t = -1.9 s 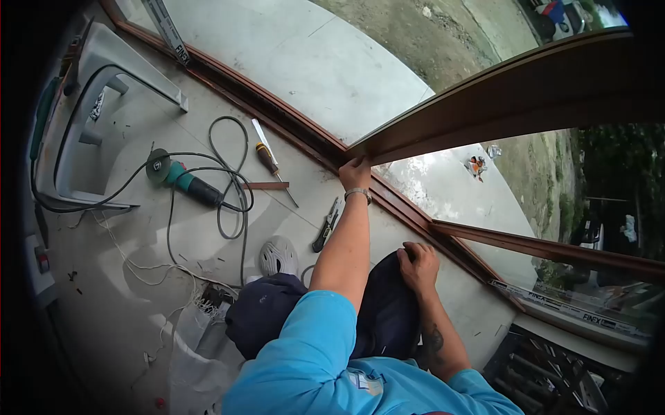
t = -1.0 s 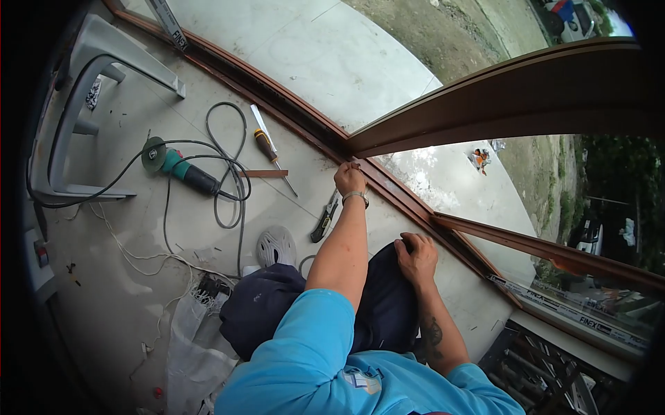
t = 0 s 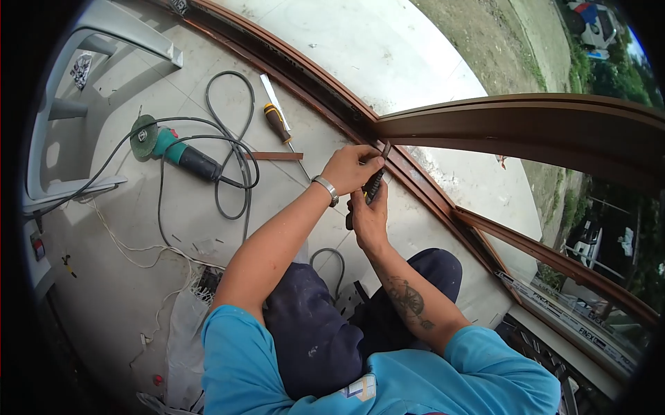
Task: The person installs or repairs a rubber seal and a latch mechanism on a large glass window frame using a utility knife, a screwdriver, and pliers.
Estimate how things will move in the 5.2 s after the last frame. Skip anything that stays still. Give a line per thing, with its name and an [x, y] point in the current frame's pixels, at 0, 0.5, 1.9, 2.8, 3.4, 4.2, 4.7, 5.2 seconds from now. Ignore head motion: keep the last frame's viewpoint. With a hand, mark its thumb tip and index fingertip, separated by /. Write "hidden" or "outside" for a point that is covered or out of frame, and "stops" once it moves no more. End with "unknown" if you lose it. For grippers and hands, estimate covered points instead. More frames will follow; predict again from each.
black utility knife: [370, 190] hidden hidden [375, 214] [383, 216] stops
left hand: [378, 160]/[375, 156] [405, 147]/[401, 142] [408, 141]/[402, 144] [412, 132]/[406, 142] [418, 142]/[409, 142] [434, 161]/[444, 150] [416, 134]/[410, 144] [356, 132]/[358, 145]
right hand: [353, 192]/[367, 179] [359, 155]/[384, 145] [342, 151]/[362, 136] [365, 210]/[382, 202] [371, 213]/[388, 205] [359, 197]/[378, 183] [367, 206]/[384, 199] [371, 208]/[388, 200]

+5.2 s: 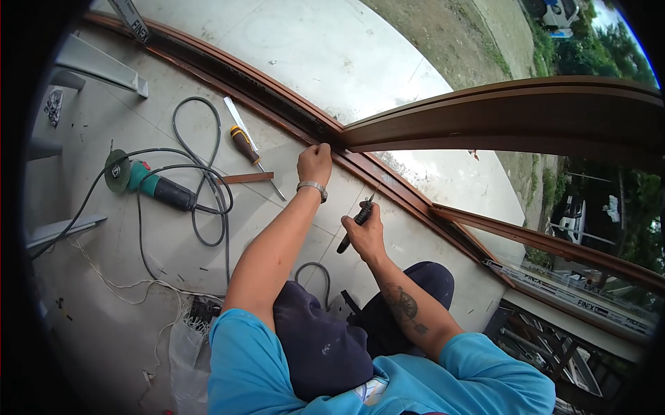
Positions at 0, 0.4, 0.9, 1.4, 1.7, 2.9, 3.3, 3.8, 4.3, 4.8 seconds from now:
black utility knife: [359, 220] [388, 186] hidden hidden hidden [454, 225] [412, 196] [390, 229] [377, 250] [381, 250]
left hand: [322, 145]/[326, 158] [405, 152]/[403, 151] [444, 152]/[447, 138] [431, 151]/[436, 136] [419, 154]/[415, 144] [497, 164]/[516, 150] [443, 148]/[447, 144] [441, 160]/[442, 146] [401, 167]/[397, 142] [385, 171]/[369, 143]
right hand: [346, 218]/[362, 208] [365, 185]/[401, 171] [368, 161]/[405, 142] [361, 154]/[398, 136] [346, 193]/[375, 175] [446, 209]/[460, 182] [420, 186]/[424, 168] [398, 171]/[401, 144] [383, 229]/[380, 232] [387, 232]/[385, 235]

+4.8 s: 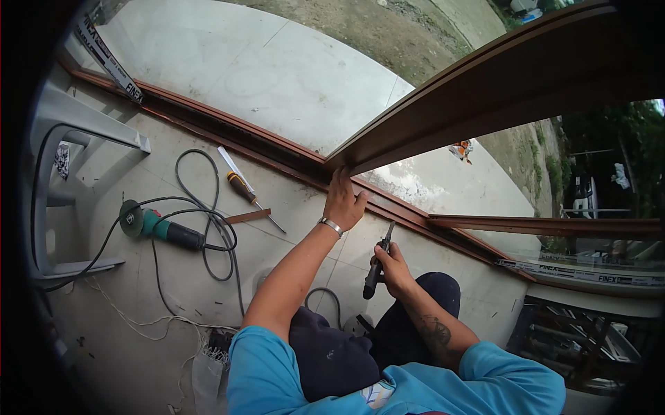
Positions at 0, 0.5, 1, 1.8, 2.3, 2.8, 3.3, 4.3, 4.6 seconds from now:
black utility knife: [377, 265] [367, 266] [361, 263] [320, 249] [320, 258] stops
brown-framed sliding glass door: [545, 227] [545, 227] [545, 227] [545, 227] [545, 227] [643, 192] hidden hidden hidden
long brown protective film strip: hidden hidden hidden hidden hidden [565, 317] [564, 304] [559, 269] [530, 303]
left hand: [365, 191]/[346, 167] [364, 185]/[356, 166] [359, 192]/[353, 172] [338, 242]/[310, 245] outside [576, 406]/outside [561, 394]/[549, 388] [570, 280]/[554, 284] [542, 310]/[520, 320]
right hand: [376, 246]/[377, 249] [367, 250]/[369, 253] [358, 257]/[365, 253] [347, 280]/[361, 264] [595, 266]/[582, 266] [554, 357]/[546, 357] unknown

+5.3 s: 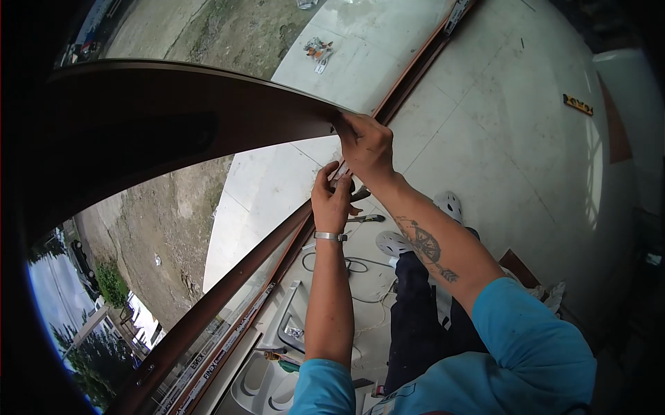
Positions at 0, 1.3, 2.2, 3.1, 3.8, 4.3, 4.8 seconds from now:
long brown protective film strip: [354, 192] [352, 170] [361, 135] [349, 137] stops
left hand: [339, 172]/[342, 169] [335, 148]/[343, 141] [337, 124]/[345, 124] [332, 134]/[346, 133] [346, 131]/[354, 130] [332, 132]/[345, 135] [340, 132]/[348, 134]
right hand: [341, 121]/[344, 118] [343, 110]/[338, 119] [380, 121]/[375, 128] [351, 123]/[350, 133] [351, 114]/[348, 123] [353, 123]/[359, 132] [359, 129]/[358, 138]

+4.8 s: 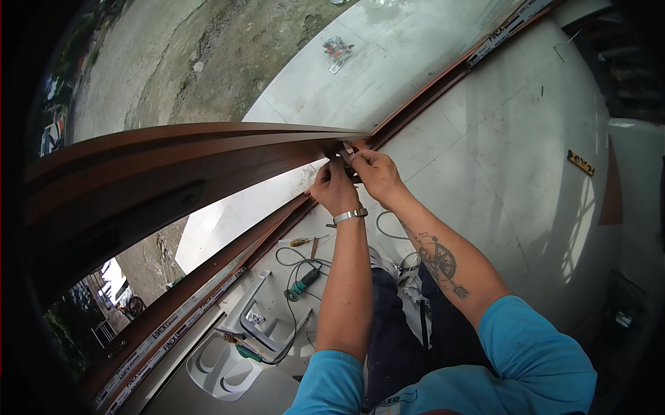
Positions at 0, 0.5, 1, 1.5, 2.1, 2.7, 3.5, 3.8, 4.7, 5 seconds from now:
long brown protective film strip: [343, 160] [339, 163] [343, 164] [351, 170] [359, 171] [369, 188] [376, 204] [378, 197] [385, 177] [390, 190]
left hand: [334, 156]/[343, 160] [343, 175]/[353, 179] [332, 158]/[341, 167] [327, 158]/[337, 157] [356, 161]/[365, 168] [382, 215]/[386, 226] [381, 220]/[382, 227] [379, 227]/[377, 231] [375, 180]/[377, 178] [371, 150]/[366, 156]
right hand: [353, 159]/[351, 166] [334, 152]/[338, 158] [344, 155]/[339, 163] [353, 161]/[345, 165] [379, 163]/[367, 166] [375, 188]/[376, 195] [360, 154]/[360, 158] [374, 166]/[375, 170] [399, 194]/[398, 197] [397, 199]/[396, 202]

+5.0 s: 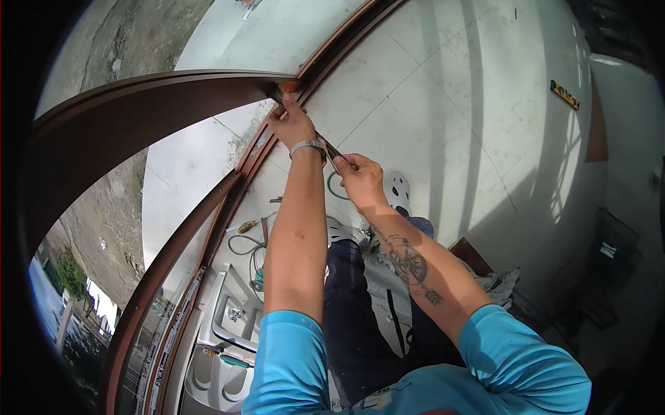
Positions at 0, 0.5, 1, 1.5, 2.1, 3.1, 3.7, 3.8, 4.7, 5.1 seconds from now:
long brown protective film strip: [326, 147] [379, 212] [359, 249] [335, 287] [333, 273] [293, 122] [286, 112] [286, 110] [291, 115] [291, 116]
left hand: [288, 95]/[285, 107] [356, 182]/[356, 176] [361, 254]/[355, 255] [341, 306]/[334, 308] [339, 290]/[334, 295] [274, 112]/[275, 106] [266, 100]/[274, 103] [263, 99]/[271, 99] [273, 96]/[280, 99] [273, 104]/[279, 102]
right hand: [338, 160]/[338, 164] [395, 217]/[394, 219] [295, 102]/[295, 104] [274, 88]/[274, 87] [299, 114]/[308, 103] [280, 82]/[279, 91] stops

